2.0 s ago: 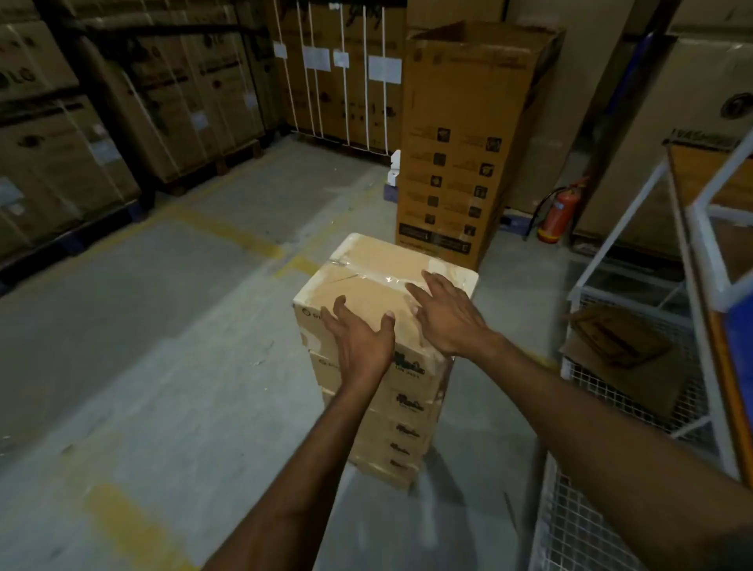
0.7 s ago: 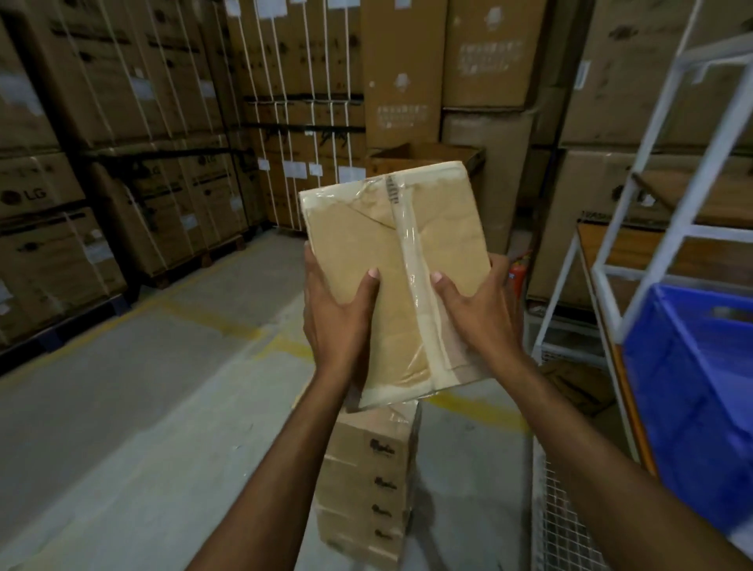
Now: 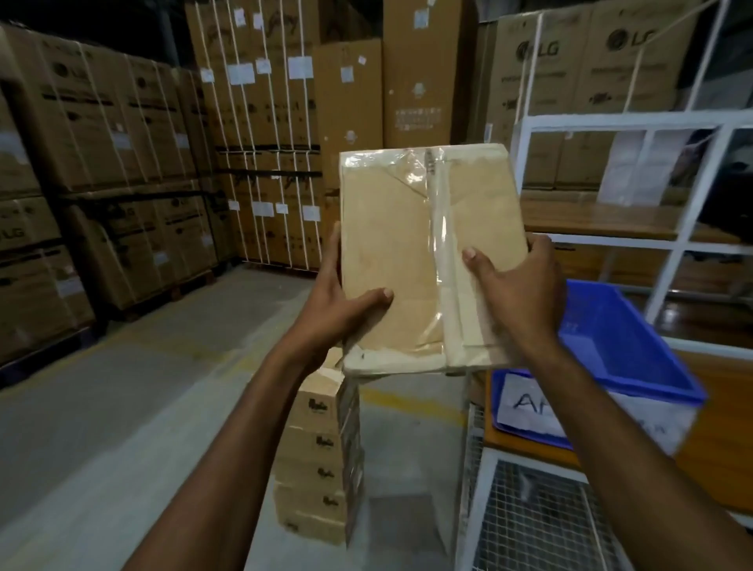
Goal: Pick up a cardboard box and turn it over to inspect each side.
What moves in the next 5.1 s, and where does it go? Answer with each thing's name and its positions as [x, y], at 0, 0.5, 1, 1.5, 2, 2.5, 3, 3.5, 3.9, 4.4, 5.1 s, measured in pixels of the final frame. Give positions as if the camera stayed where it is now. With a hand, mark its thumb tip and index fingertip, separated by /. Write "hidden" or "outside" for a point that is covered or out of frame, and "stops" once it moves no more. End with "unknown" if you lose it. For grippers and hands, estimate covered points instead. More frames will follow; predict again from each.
worn taped cardboard box with a hole: [432, 259] [495, 307] [634, 286] [750, 349] outside outside outside outside outside outside outside
left hand: [390, 295]/[341, 225] [424, 300]/[372, 243] [549, 317]/[460, 211] [633, 292]/[506, 239] [642, 297]/[588, 259] [738, 370]/[650, 235] [720, 263]/[627, 221] [712, 274]/[601, 226] [670, 281]/[606, 221] [739, 495]/[653, 286] [743, 357]/[676, 282]
right hand: [470, 247]/[518, 234] [584, 431]/[559, 268] [685, 376]/[748, 214] outside outside outside outside outside outside outside outside

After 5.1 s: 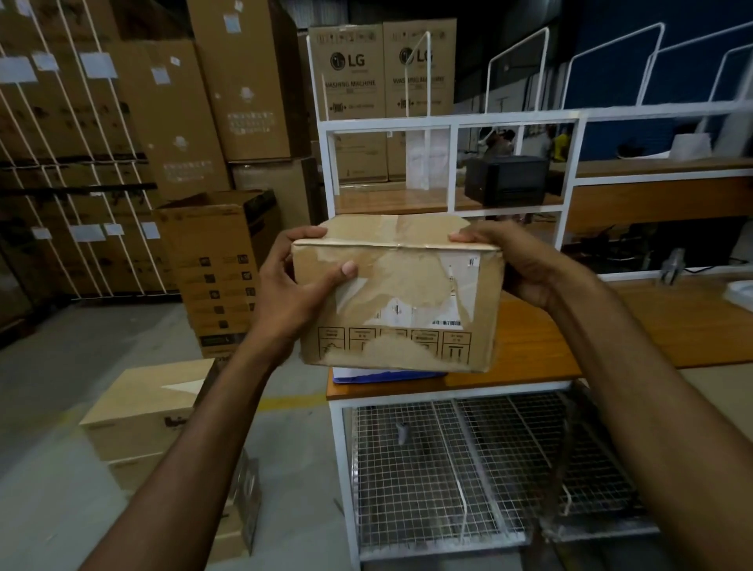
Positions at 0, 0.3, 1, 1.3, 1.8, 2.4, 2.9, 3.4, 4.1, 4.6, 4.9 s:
worn taped cardboard box with a hole: [400, 294] [406, 288] [392, 223] [401, 231] [412, 230] [404, 205] [407, 244] [394, 261] [419, 232] [391, 225] [390, 283]
left hand: [349, 266]/[322, 231] [307, 225]/[309, 200] [376, 266]/[322, 250] [391, 270]/[344, 230] [386, 246]/[350, 226] [388, 246]/[350, 192] [315, 206]/[368, 222] [327, 222]/[331, 224] [341, 187]/[365, 203] [296, 192]/[329, 192] [320, 214]/[321, 217]
right hand: [450, 235]/[447, 246] [443, 238]/[456, 235] [436, 225]/[439, 224] [430, 234]/[425, 235] [446, 202]/[439, 206] [450, 202]/[466, 169] [440, 242]/[475, 195] [443, 227]/[433, 201] [474, 179]/[460, 178] [450, 185]/[442, 162] [430, 211]/[468, 160]

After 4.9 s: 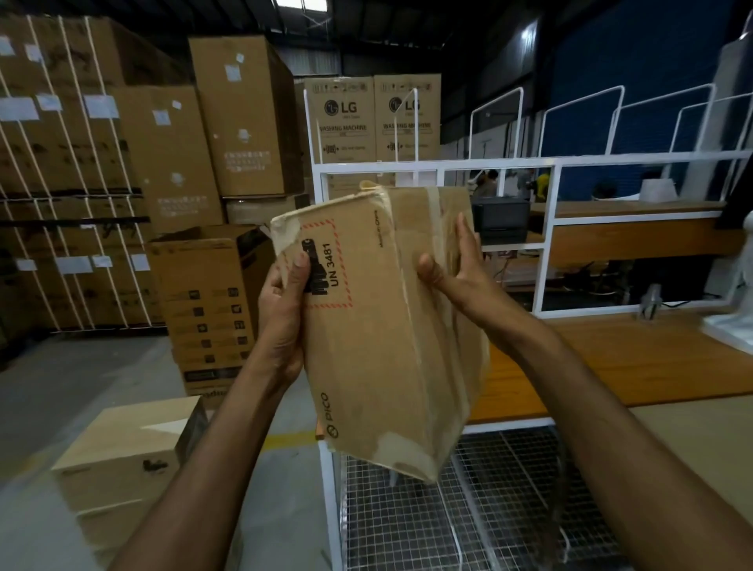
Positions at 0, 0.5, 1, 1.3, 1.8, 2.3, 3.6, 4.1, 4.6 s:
worn taped cardboard box with a hole: [382, 324] [390, 318] [370, 302] [374, 299] [376, 302] [350, 268] [392, 219] [383, 229] [352, 233]
left hand: [317, 260]/[317, 259] [294, 240]/[281, 242] [315, 287]/[262, 273] [313, 277]/[266, 254] [304, 266]/[323, 260] [313, 249]/[301, 227] [294, 213]/[348, 217] [378, 245]/[311, 219] [340, 256]/[288, 233]
right hand: [420, 260]/[453, 210] [427, 271]/[477, 235] [452, 246]/[434, 233] [410, 282]/[460, 229] [426, 261]/[419, 227] [401, 268]/[413, 203] [435, 284]/[440, 209] [418, 259]/[430, 204] [407, 236]/[407, 206]

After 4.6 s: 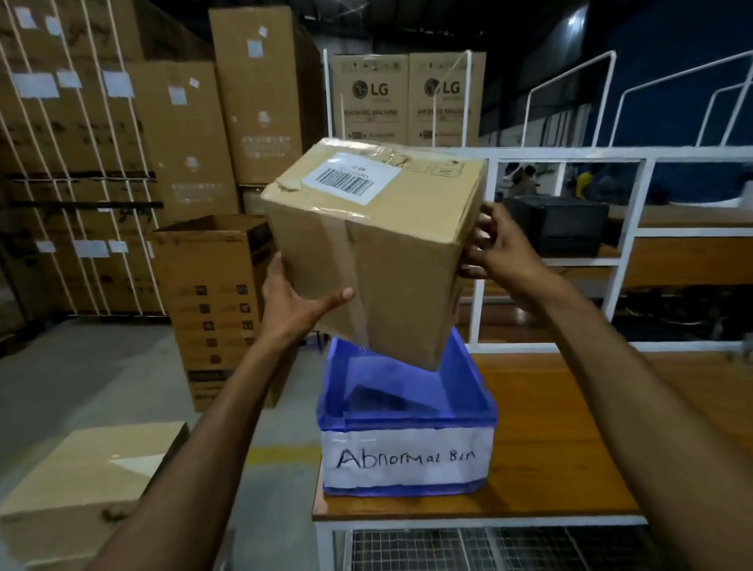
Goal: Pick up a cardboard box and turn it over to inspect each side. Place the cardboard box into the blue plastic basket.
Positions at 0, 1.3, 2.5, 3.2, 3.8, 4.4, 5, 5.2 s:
worn taped cardboard box with a hole: [376, 247] [391, 301] [388, 317] [380, 324] stops
PICO cardboard box with two barcode labels and a hole: [92, 492] [92, 492] [92, 492] [92, 492] [92, 492] [112, 480] [111, 483] [105, 475]
left hand: [355, 282]/[283, 240] [358, 317]/[338, 293] [336, 314]/[323, 293] [123, 398]/[114, 400] [54, 474]/[27, 494] [73, 481]/[55, 500] [83, 478]/[43, 511] [66, 469]/[21, 495]
right hand: [458, 254]/[461, 207] [419, 319]/[434, 282] [397, 310]/[429, 278] [178, 388]/[183, 380] [115, 439]/[126, 421] [102, 452]/[125, 418] [98, 460]/[143, 416] [101, 443]/[146, 418]

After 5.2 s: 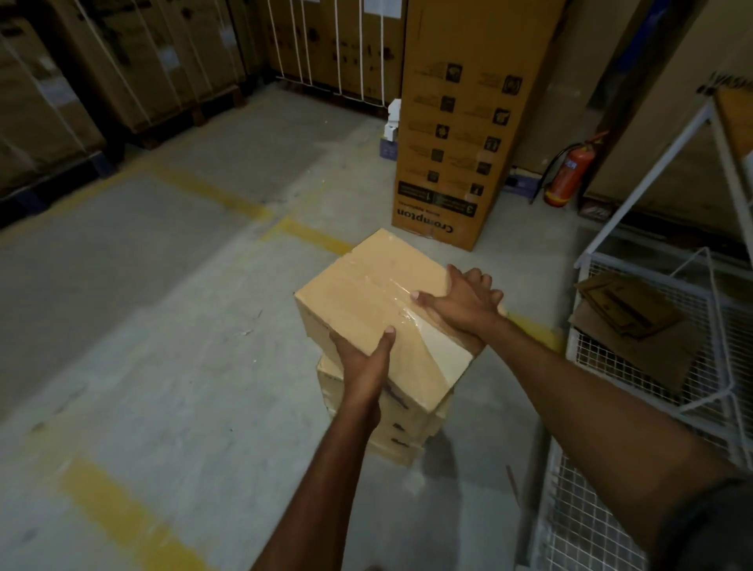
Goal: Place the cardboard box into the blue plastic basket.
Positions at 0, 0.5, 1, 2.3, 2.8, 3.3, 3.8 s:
PICO cardboard box with two barcode labels and a hole: [394, 320] [499, 332] outside hidden hidden hidden hidden
left hand: [392, 327]/[334, 327] [574, 344]/[451, 335] unknown
right hand: [412, 294]/[451, 270] [708, 284]/[661, 289] unknown

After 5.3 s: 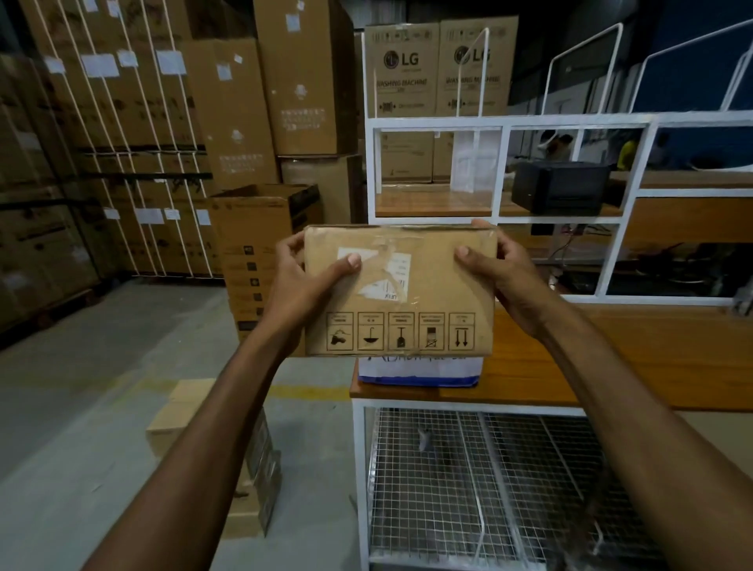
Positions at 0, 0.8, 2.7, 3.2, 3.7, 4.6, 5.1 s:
PICO cardboard box with two barcode labels and a hole: [400, 290] [411, 300] [450, 301] [444, 328] [415, 293] [385, 273] [397, 295]
left hand: [359, 267]/[314, 228] [356, 299]/[328, 235] [404, 276]/[375, 236] [370, 227]/[384, 227] [366, 246]/[358, 233] [337, 220]/[312, 209] [348, 236]/[362, 240]
right hand: [456, 249]/[474, 225] [472, 351]/[482, 235] [484, 293]/[488, 310] [474, 311]/[486, 332] [466, 311]/[466, 325] [444, 268]/[436, 270] [423, 277]/[432, 266]

